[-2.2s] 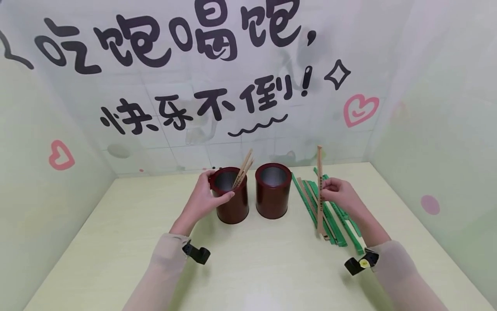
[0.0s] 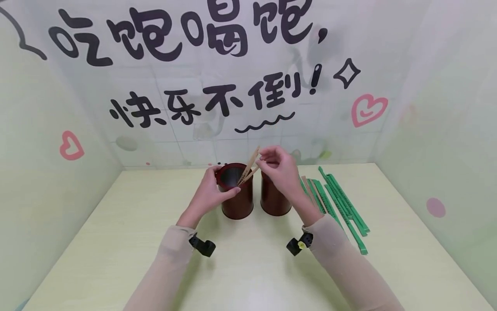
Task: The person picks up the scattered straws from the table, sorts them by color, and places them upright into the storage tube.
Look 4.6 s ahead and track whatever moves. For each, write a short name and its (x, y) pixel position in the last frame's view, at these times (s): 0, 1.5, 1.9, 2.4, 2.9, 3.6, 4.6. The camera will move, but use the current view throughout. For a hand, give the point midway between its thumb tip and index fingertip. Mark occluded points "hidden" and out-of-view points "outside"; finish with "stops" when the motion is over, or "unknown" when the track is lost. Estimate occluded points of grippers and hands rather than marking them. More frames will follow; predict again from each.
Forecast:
brown paper-wrapped straw: (309, 193) (309, 193) (309, 193) (315, 204) (316, 200) (326, 178) (310, 160)
right hand: (253, 157) (315, 188) (313, 200) (310, 210) (311, 206) (315, 188) (288, 172)

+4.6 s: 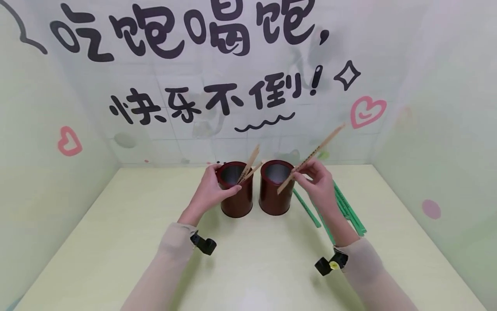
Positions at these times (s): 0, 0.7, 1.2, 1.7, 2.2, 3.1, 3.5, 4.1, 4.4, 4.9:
brown paper-wrapped straw: (311, 160) (258, 154) (249, 167) (250, 169) (250, 169) hidden hidden hidden hidden hidden
right hand: (288, 172) (244, 166) (245, 170) (263, 167) (285, 167) (312, 182) (313, 192) (314, 206) (314, 207) (316, 203)

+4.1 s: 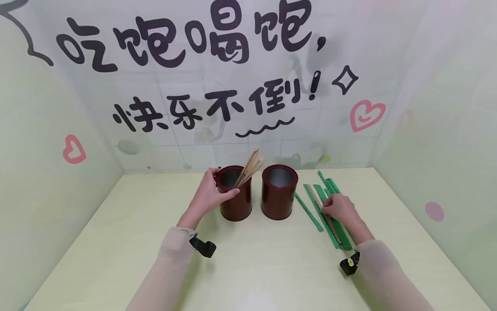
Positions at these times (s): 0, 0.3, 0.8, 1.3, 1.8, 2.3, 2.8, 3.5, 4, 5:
brown paper-wrapped straw: (328, 219) (328, 218) (326, 212) (324, 199) (314, 184) (286, 164) (266, 147) (240, 161) (212, 166) (212, 166)
right hand: (316, 209) (315, 210) (317, 206) (317, 194) (308, 178) (283, 163) (260, 153) (235, 165) (234, 173) (265, 175)

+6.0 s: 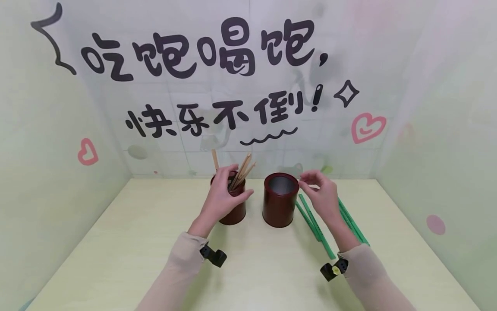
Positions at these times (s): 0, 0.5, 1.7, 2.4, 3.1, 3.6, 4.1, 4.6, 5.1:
green paper-wrapped straw: hidden hidden (350, 215) (350, 215) (350, 215) (350, 214) (351, 208) (349, 192) (342, 172)
left hand: (238, 177) (255, 184) (271, 183) stops
right hand: (293, 179) (306, 181) (338, 188) (348, 195) (346, 212) (347, 221) (349, 216) (343, 204) (330, 189)

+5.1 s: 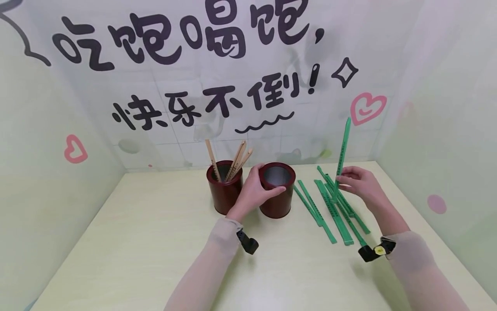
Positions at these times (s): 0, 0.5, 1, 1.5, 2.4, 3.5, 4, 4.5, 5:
green paper-wrapped straw: (342, 158) (316, 137) (287, 171) stops
green paper-wrapped straw: (344, 200) (344, 200) (344, 200) (344, 200) (344, 200) (344, 200) (342, 199) (345, 193) (354, 180)
right hand: (329, 176) (299, 156) (283, 159) (296, 159) (337, 175) (346, 209) (348, 214) (346, 204) (346, 199)

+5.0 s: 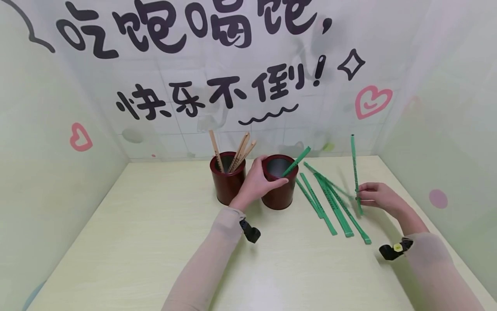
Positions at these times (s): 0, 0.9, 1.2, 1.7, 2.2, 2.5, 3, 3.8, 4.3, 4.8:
green paper-wrapped straw: (356, 175) (356, 141) (343, 131) (323, 127) (318, 149) (312, 155) (297, 164) stops
right hand: (349, 193) (334, 164) (316, 155) (296, 149) (288, 153) (289, 153) (295, 154) (315, 167) (320, 173) (322, 177)

